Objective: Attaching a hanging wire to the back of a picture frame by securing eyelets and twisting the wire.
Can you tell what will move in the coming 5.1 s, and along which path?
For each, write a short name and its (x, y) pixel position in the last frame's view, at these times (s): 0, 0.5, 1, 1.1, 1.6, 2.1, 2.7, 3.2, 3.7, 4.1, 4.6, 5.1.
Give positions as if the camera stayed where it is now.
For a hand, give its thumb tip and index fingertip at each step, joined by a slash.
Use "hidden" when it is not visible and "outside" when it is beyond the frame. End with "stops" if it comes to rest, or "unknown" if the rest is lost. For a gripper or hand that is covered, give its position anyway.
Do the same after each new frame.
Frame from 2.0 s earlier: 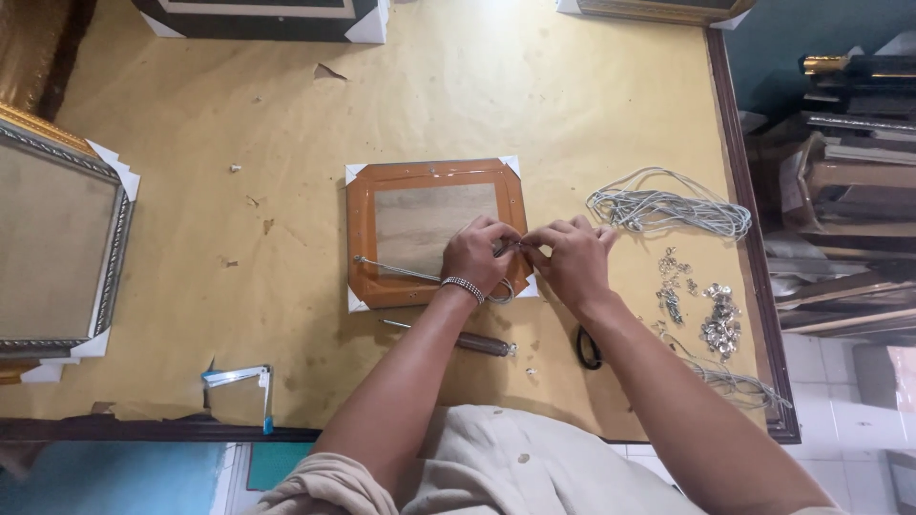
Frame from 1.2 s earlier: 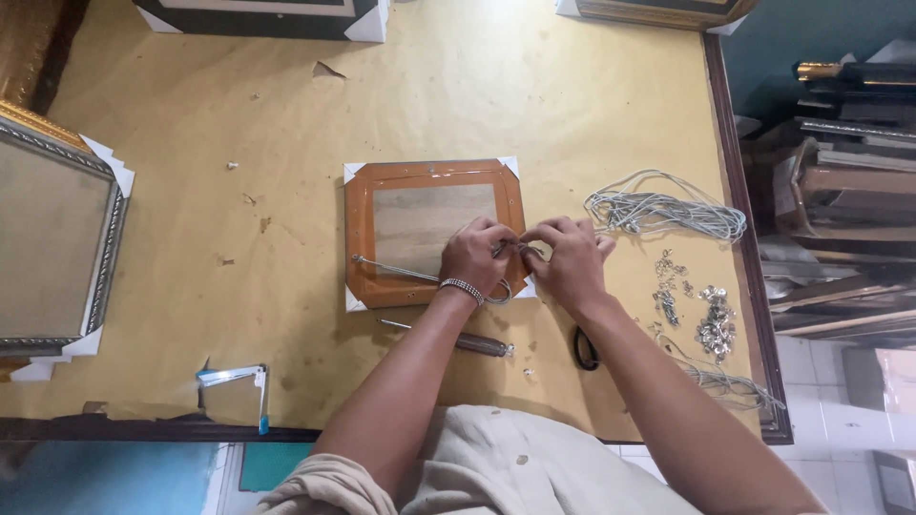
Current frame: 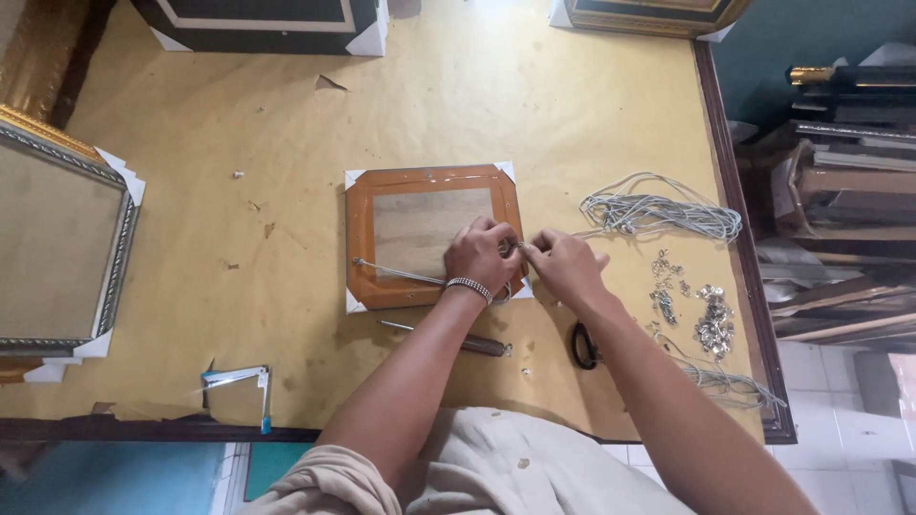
left hand: (516, 251)/(512, 246) (517, 250)/(512, 249) (515, 251)/(514, 246) (515, 254)/(512, 248) (506, 265)/(504, 258) (505, 265)/(501, 259) (471, 287)/(468, 285) (466, 310)/(457, 280) (467, 295)/(458, 289) (467, 291)/(460, 294) (467, 298)/(460, 294) (482, 283)/(471, 267)
right hand: (527, 246)/(533, 255) (546, 254)/(548, 264) (585, 217)/(582, 232) (567, 218)/(565, 230) (531, 256)/(515, 247) (533, 239)/(523, 232) (518, 245)/(524, 244) (522, 251)/(520, 247) (518, 244)/(519, 244) (522, 241)/(525, 242) (504, 256)/(506, 250) (502, 238)/(492, 230)

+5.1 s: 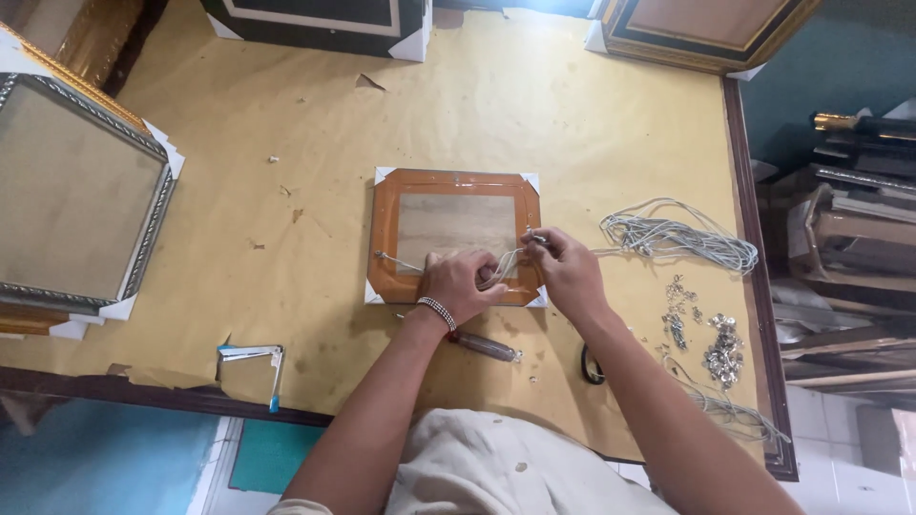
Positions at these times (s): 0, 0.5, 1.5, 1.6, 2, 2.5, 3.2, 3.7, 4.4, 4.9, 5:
left hand: (505, 288)/(495, 272) (498, 281)/(495, 276) (513, 286)/(501, 290) (512, 288)/(500, 290) (515, 282)/(504, 272) (511, 271)/(508, 263) (503, 266)/(506, 262) (502, 254)/(506, 257) (509, 255)/(512, 263) (512, 259)/(512, 273) (512, 262)/(516, 275)
right hand: (531, 246)/(521, 237) (565, 237)/(554, 231) (544, 269)/(532, 260) (546, 272)/(536, 261) (545, 277)/(535, 262) (524, 289)/(520, 273) (498, 262)/(495, 249) (517, 272)/(518, 261) (524, 280)/(515, 260) (521, 274)/(516, 265) (521, 278)/(517, 267)

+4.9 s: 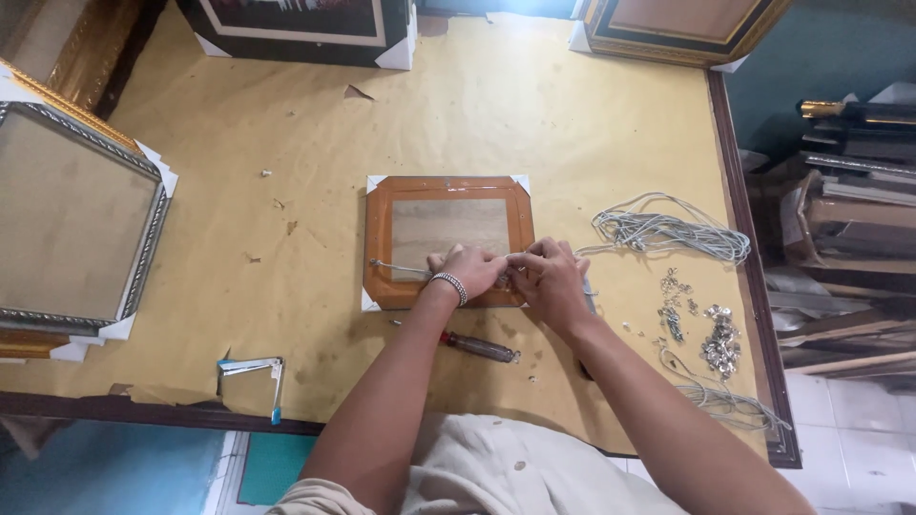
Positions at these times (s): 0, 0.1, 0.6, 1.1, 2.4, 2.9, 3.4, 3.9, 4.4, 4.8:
left hand: (503, 259)/(505, 272) (503, 262)/(509, 275) (499, 262)/(499, 278) (501, 265)/(494, 275) (528, 269)/(531, 260) (531, 267)/(528, 253) (520, 266)/(508, 259) (519, 270)/(509, 263) (520, 278)/(513, 274) (520, 280)/(512, 276)
right hand: (513, 273)/(508, 265) (514, 277)/(509, 267) (517, 270)/(523, 266) (567, 249)/(572, 253) (543, 264)/(547, 266) (543, 252)/(547, 258) (528, 249)/(538, 249) (529, 254)/(547, 261) stops

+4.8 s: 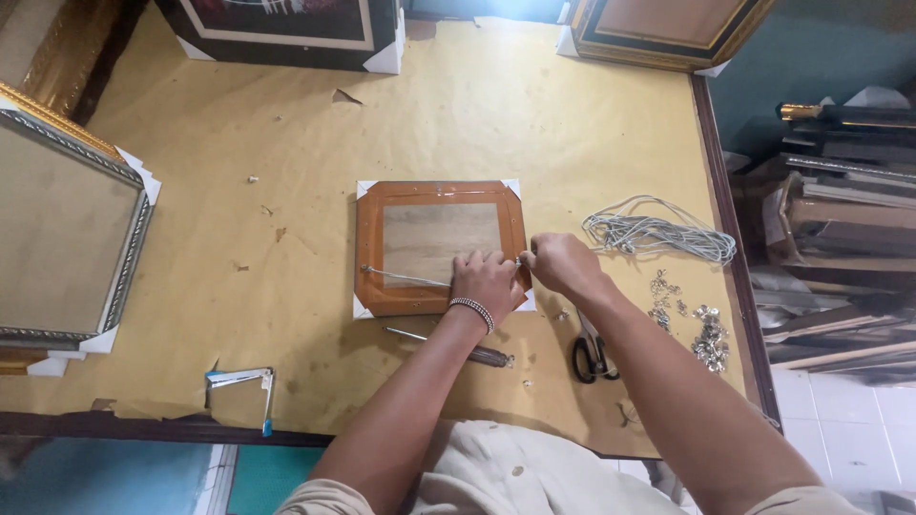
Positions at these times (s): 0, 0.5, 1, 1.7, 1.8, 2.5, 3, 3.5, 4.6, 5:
left hand: (513, 285)/(505, 281) (511, 282)/(505, 268) (512, 283)/(518, 262) (498, 290)/(493, 277) (493, 286)/(487, 287) (486, 286)/(470, 267) (488, 282)/(484, 267) stops
right hand: (523, 256)/(537, 261) (526, 257)/(542, 266) (529, 271)/(533, 276) (516, 263)/(515, 247) (510, 263)/(515, 242) (496, 279)/(490, 275) (497, 275)/(493, 268) (502, 270)/(496, 274) (500, 270)/(493, 261) (502, 271)/(493, 259)

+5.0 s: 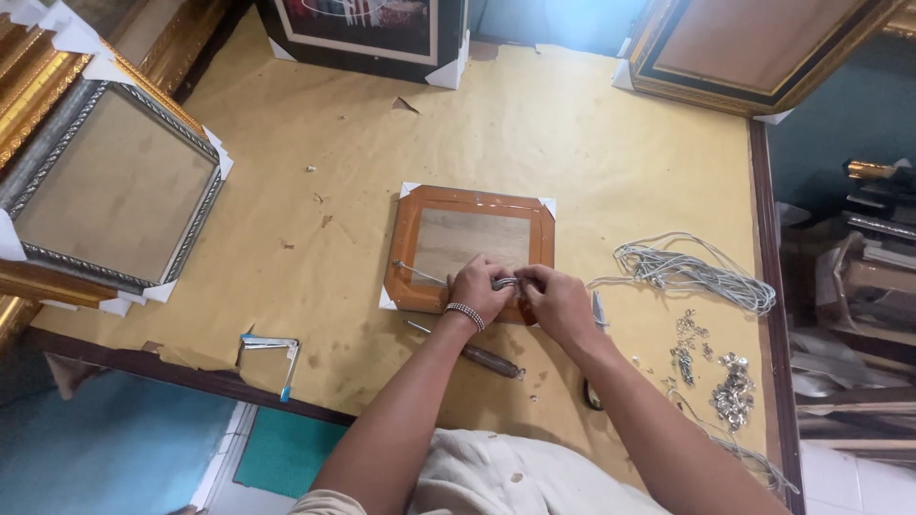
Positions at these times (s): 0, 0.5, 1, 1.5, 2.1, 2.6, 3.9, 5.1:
left hand: (510, 287)/(511, 283) (518, 278)/(516, 280) (520, 278)/(519, 277) (518, 279)/(520, 279) (522, 277)/(520, 277) (517, 279)/(511, 280) (507, 285)/(509, 273) (512, 282)/(499, 266)
right hand: (524, 284)/(517, 272) (529, 316)/(522, 263) (526, 287)/(538, 254) (541, 282)/(544, 265) (534, 270)/(535, 284) (523, 282)/(522, 267) (519, 290)/(515, 290) (528, 288)/(518, 276)

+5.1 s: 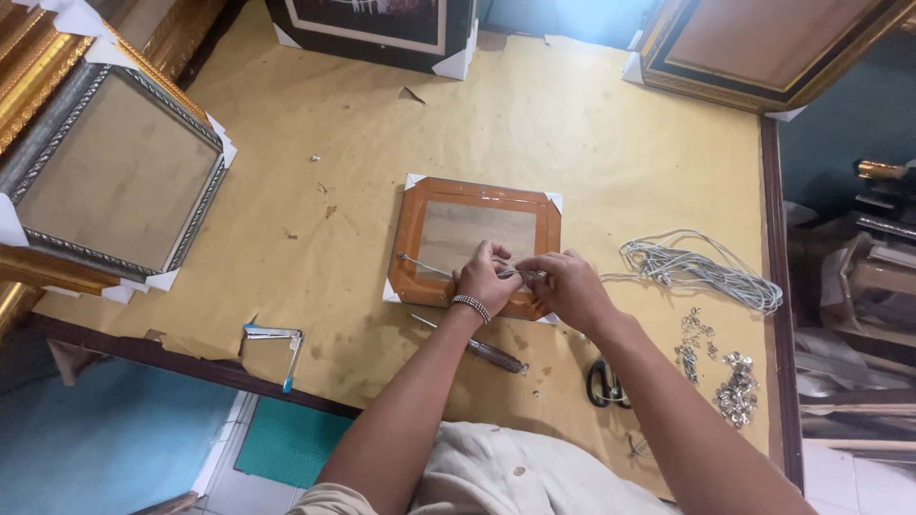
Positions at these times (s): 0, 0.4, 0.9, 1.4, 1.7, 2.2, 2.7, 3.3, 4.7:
left hand: (519, 276)/(506, 260) (522, 277)/(518, 258) (528, 274)/(529, 267) (527, 274)/(525, 270) (526, 275)/(523, 268) (528, 277)/(521, 269) (531, 282)/(521, 273) (530, 283)/(522, 274) (536, 286)/(528, 284)
right hand: (535, 283)/(525, 270) (536, 275)/(524, 273) (538, 277)/(534, 264) (549, 275)/(540, 260) (542, 274)/(536, 260) (542, 275)/(535, 256) (535, 269)/(532, 257) (538, 273)/(533, 258) (570, 272)/(557, 257)

